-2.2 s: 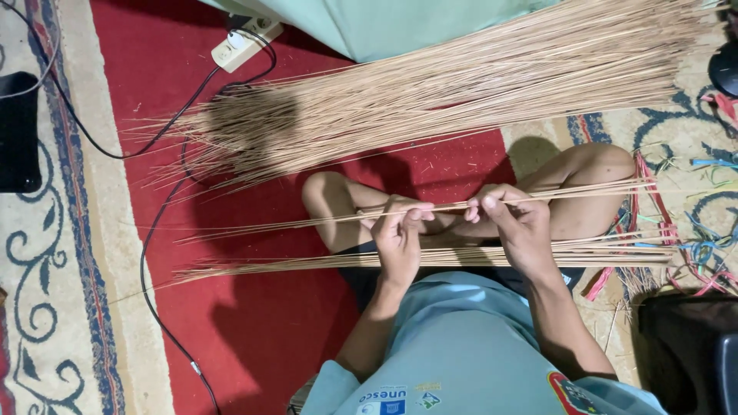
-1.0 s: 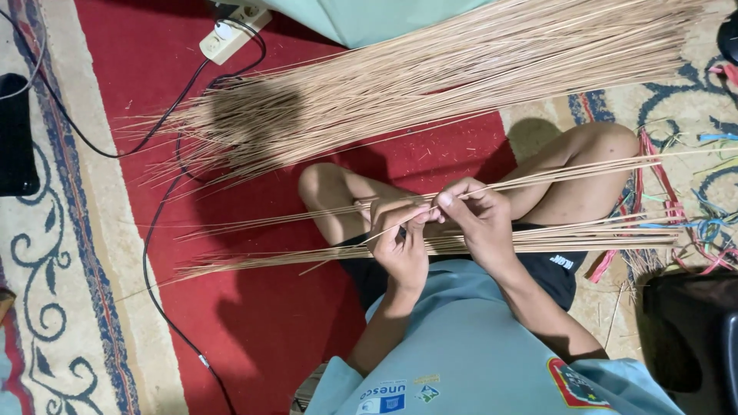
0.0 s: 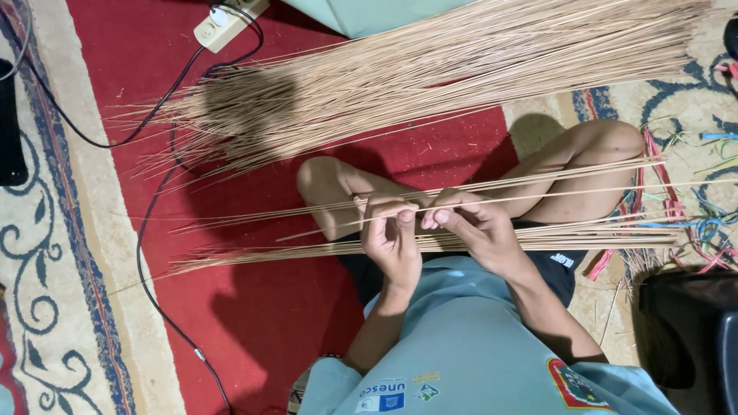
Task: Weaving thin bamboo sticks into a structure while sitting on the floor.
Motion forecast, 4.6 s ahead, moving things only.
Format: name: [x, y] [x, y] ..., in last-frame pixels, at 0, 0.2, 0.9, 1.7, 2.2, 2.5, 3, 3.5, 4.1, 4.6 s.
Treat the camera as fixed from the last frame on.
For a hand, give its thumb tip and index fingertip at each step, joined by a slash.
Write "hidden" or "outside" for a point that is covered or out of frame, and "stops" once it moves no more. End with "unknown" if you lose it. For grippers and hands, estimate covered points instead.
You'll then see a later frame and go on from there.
single thin bamboo stick: [536, 195] [537, 188] [543, 187] [516, 215] [499, 236] [482, 249] [500, 246] [493, 250] [492, 254] [484, 250]
left hand: [408, 207]/[414, 209] [410, 202]/[415, 203] [403, 207]/[413, 208] [393, 228]/[405, 225] [392, 239]/[407, 238] [423, 248]/[427, 247] [417, 246]/[430, 246] [432, 255]/[436, 251] [416, 256]/[423, 251] [411, 254]/[416, 247]
right hand: [434, 213]/[429, 224] [463, 197]/[454, 209] [466, 198]/[453, 191] [506, 206]/[499, 193] [483, 224]/[486, 214] [476, 237]/[477, 228] [496, 235]/[496, 216] [495, 238]/[498, 217] [491, 248]/[488, 228] [512, 242]/[508, 223]

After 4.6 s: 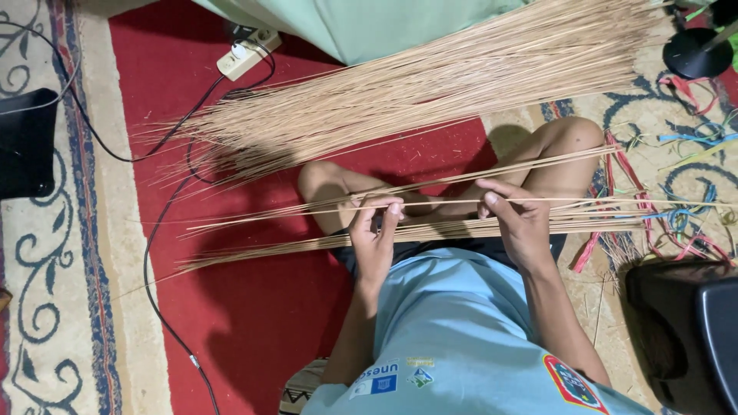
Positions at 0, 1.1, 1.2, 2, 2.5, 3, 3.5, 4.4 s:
single thin bamboo stick: [461, 202] [453, 191] [456, 189] [441, 193] [437, 197] [437, 193] [430, 179] [421, 188]
left hand: [397, 204]/[402, 199] [411, 190]/[423, 190] [410, 188]/[422, 188] [416, 190]/[427, 190] [427, 191]/[438, 189] [405, 191]/[419, 191] [407, 180]/[419, 176] [408, 183]/[418, 182]
right hand: [486, 197]/[481, 181] [476, 181]/[468, 168] [481, 178]/[476, 162] [475, 182]/[472, 168] [448, 202]/[447, 198] [462, 199]/[462, 184] [476, 176]/[466, 164] [477, 182]/[473, 170]

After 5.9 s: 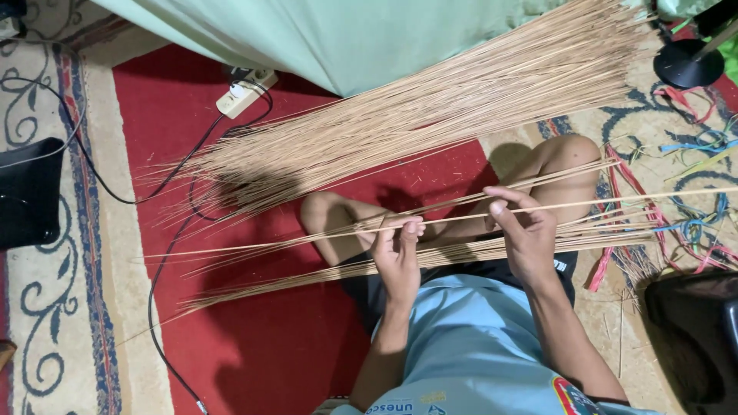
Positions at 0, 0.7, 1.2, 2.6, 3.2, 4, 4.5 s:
single thin bamboo stick: [429, 222] [433, 236] [436, 237] [437, 229] [446, 223] [437, 220] [436, 221]
left hand: [409, 219]/[418, 218] [428, 232]/[443, 231] [415, 234]/[431, 234] [423, 226]/[435, 228] [426, 221]/[436, 219] [417, 218]/[425, 217] [417, 220]/[427, 219]
right hand: [490, 207]/[489, 189] [466, 229]/[464, 220] [479, 223]/[475, 222] [477, 217]/[465, 211] [486, 214]/[483, 199] [479, 213]/[468, 208] [489, 210]/[474, 205]

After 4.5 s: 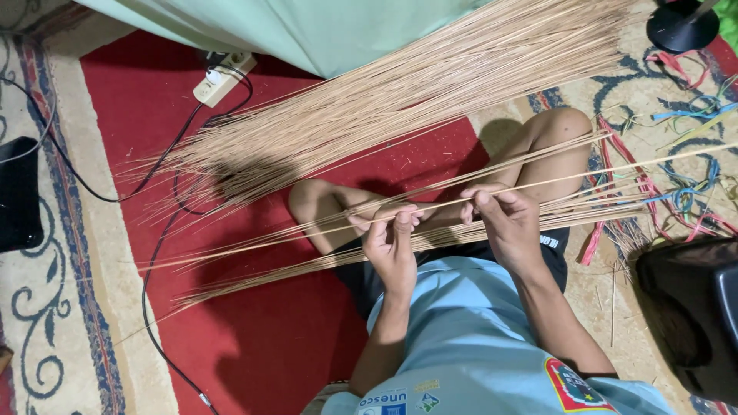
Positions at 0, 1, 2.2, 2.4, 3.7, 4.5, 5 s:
single thin bamboo stick: [424, 207] [423, 209] [416, 202] [416, 207] [407, 210] [385, 215] [356, 220]
left hand: [405, 208]/[415, 206] [419, 208]/[427, 203] [396, 202]/[419, 200] [420, 201]/[433, 206] [407, 206]/[420, 204] [406, 206]/[418, 204] [417, 203]/[428, 199]
right hand: [478, 193]/[463, 188] [477, 202]/[476, 190] [500, 179]/[493, 179] [508, 177]/[501, 177] [494, 190]/[480, 184] [508, 186]/[500, 168] [478, 194]/[480, 186]

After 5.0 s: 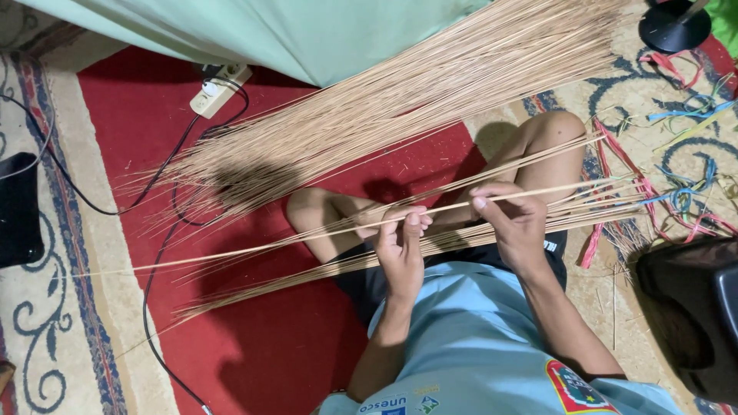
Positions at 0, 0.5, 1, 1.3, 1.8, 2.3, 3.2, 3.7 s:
single thin bamboo stick: [352, 229] [334, 236] [331, 236] [324, 248] [334, 231] [340, 234] [340, 246] [341, 240]
left hand: [412, 212]/[423, 207] [409, 215]/[419, 212] [417, 216]/[429, 216] [427, 218]/[437, 217] [417, 218]/[432, 221] [415, 215]/[426, 217] [425, 224]/[438, 228] [410, 227]/[421, 224]
right hand: [474, 201]/[475, 192] [485, 197]/[484, 190] [447, 229]/[451, 226] [455, 215]/[451, 217] [439, 227]/[442, 221] [463, 213]/[458, 212] [498, 207]/[486, 209] [454, 230]/[447, 236]

